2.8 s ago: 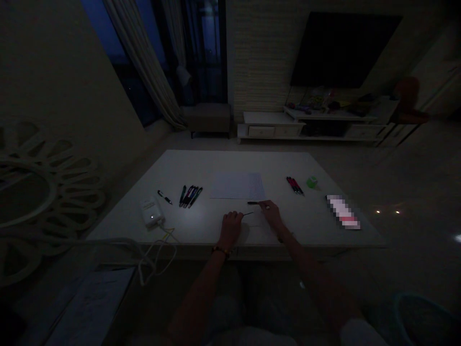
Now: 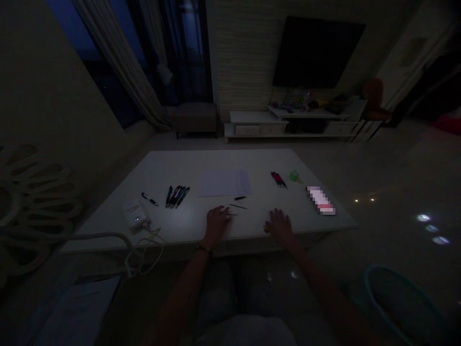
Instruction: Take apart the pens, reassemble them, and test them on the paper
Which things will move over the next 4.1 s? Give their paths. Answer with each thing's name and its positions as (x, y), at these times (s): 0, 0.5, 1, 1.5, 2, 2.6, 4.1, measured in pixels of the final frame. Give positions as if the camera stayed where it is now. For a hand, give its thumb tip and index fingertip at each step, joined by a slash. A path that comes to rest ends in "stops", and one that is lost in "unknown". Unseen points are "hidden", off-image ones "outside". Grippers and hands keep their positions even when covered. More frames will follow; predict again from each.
clear pen barrel with black clip: (230, 214) (218, 207) (222, 207) (229, 211) (219, 208) (222, 209) (223, 209)
thin pen refill: (238, 207) (235, 209) (233, 206) (235, 210) (224, 201) (230, 205) (229, 206)
left hand: (227, 218)/(228, 209) (218, 215)/(223, 204) (220, 215)/(227, 207) (231, 216)/(234, 212) (221, 209)/(223, 207) (225, 211)/(227, 209) (224, 211)/(227, 209)
right hand: (268, 222)/(269, 213) (240, 208)/(240, 208) (240, 208)/(237, 208) (237, 210)/(235, 207) (246, 202)/(245, 202) (240, 203)/(239, 202) (242, 199)/(241, 198)

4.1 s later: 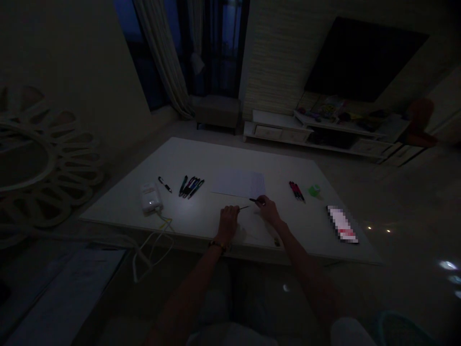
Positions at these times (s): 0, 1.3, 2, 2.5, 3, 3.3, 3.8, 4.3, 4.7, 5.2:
clear pen barrel with black clip: (236, 210) (235, 215) (240, 217) (241, 217) (242, 219) (243, 220) (244, 221) (268, 208) (288, 197) (280, 178)
black pen grip section: (255, 201) (253, 216) (253, 219) (254, 219) (254, 222) (254, 223) (255, 225) (265, 214) (274, 206) (264, 186)
left hand: (237, 212)/(240, 211) (246, 219)/(246, 216) (247, 221)/(248, 219) (248, 222)/(249, 219) (248, 224)/(250, 219) (248, 225)/(251, 220) (248, 226)/(253, 221) (252, 229)/(262, 224) (232, 204)/(233, 193) (232, 202)/(233, 194)
right hand: (257, 203)/(256, 202) (250, 216)/(250, 218) (256, 214)/(256, 226) (256, 217)/(257, 228) (256, 219)/(255, 229) (254, 222)/(256, 233) (255, 229)/(257, 232) (254, 232)/(254, 232) (278, 203)/(277, 204) (285, 174)/(276, 183)

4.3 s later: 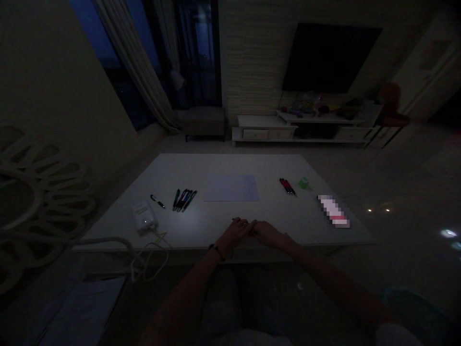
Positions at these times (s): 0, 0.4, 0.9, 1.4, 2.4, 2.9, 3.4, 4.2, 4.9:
clear pen barrel with black clip: (260, 208) (277, 194) (266, 177) (264, 176) (257, 181) (256, 181) (258, 181) (263, 182) (279, 185)
black pen grip section: (258, 214) (264, 204) (253, 186) (250, 183) (247, 185) (246, 186) (247, 186) (265, 188) (282, 192)
left hand: (248, 231)/(257, 224) (226, 210)/(227, 199) stops
right hand: (251, 234)/(251, 234) (268, 201)/(268, 203) (271, 173)/(264, 183) (269, 172)/(263, 182) (246, 182)/(245, 186) (246, 185)/(245, 186) (247, 186)/(246, 188) (261, 188)/(266, 179) (289, 212)/(290, 207)

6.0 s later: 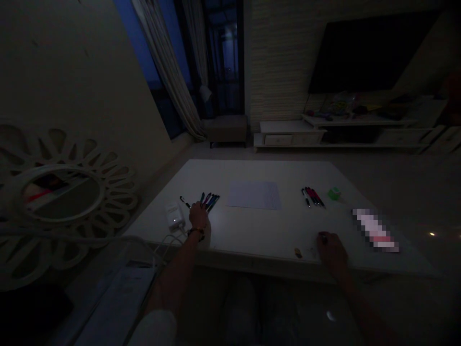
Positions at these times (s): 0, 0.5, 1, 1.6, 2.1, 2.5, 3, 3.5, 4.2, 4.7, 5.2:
black pen grip section: hidden hidden hidden (267, 228) (268, 224) (266, 224) (265, 225) (266, 224) (265, 224) (273, 220) (285, 220)
right hand: (320, 236)/(320, 234) (321, 236)/(321, 234) (295, 226)/(292, 235) (271, 223)/(275, 235) (268, 219)/(267, 227) (269, 222)/(270, 229) (268, 222)/(269, 228) (268, 222)/(269, 224) (268, 222)/(269, 224) (277, 219)/(278, 219) (289, 221)/(289, 220)

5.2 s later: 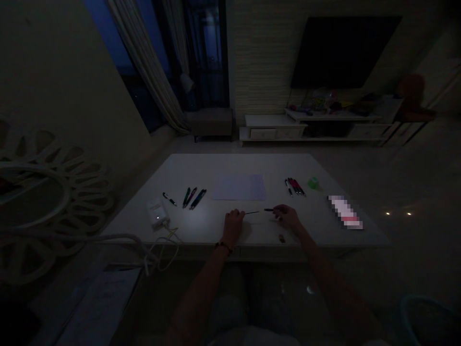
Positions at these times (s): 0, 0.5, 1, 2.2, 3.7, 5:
black pen grip section: (269, 210) (252, 205) stops
thin pen refill: (251, 212) (249, 212) (252, 213) (261, 212) (254, 209) (246, 212)
right hand: (273, 210)/(273, 209) (257, 203)/(257, 203) (257, 215)/(257, 213) (267, 213)/(267, 214) (266, 225)/(264, 218) (253, 212)/(250, 213)

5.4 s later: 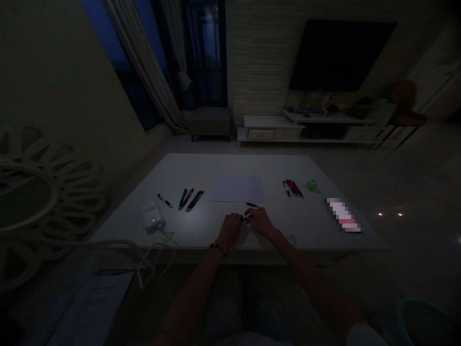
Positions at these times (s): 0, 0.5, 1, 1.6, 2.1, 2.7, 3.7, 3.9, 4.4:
clear pen barrel with black clip: (238, 218) (224, 210) (233, 215) (236, 219) stops
black pen grip section: (252, 205) (252, 205) (252, 205) (252, 205) (252, 205) (252, 205) (247, 220) stops
thin pen refill: (245, 217) (227, 203) (239, 209) (245, 217) (244, 220) (244, 216) hidden hidden hidden
left hand: (242, 222)/(243, 221) (225, 212)/(227, 210) (233, 216)/(235, 215) (237, 224)/(240, 220) (241, 225)/(243, 222) (236, 224)/(240, 220) (241, 225)/(243, 221) stops
right hand: (246, 218)/(244, 216) (265, 212)/(263, 209) (260, 210)/(258, 210) (255, 215)/(253, 216) (247, 220)/(245, 221) (253, 206)/(253, 205) (247, 218)/(249, 222) (248, 216)/(252, 227) (246, 220)/(249, 225)

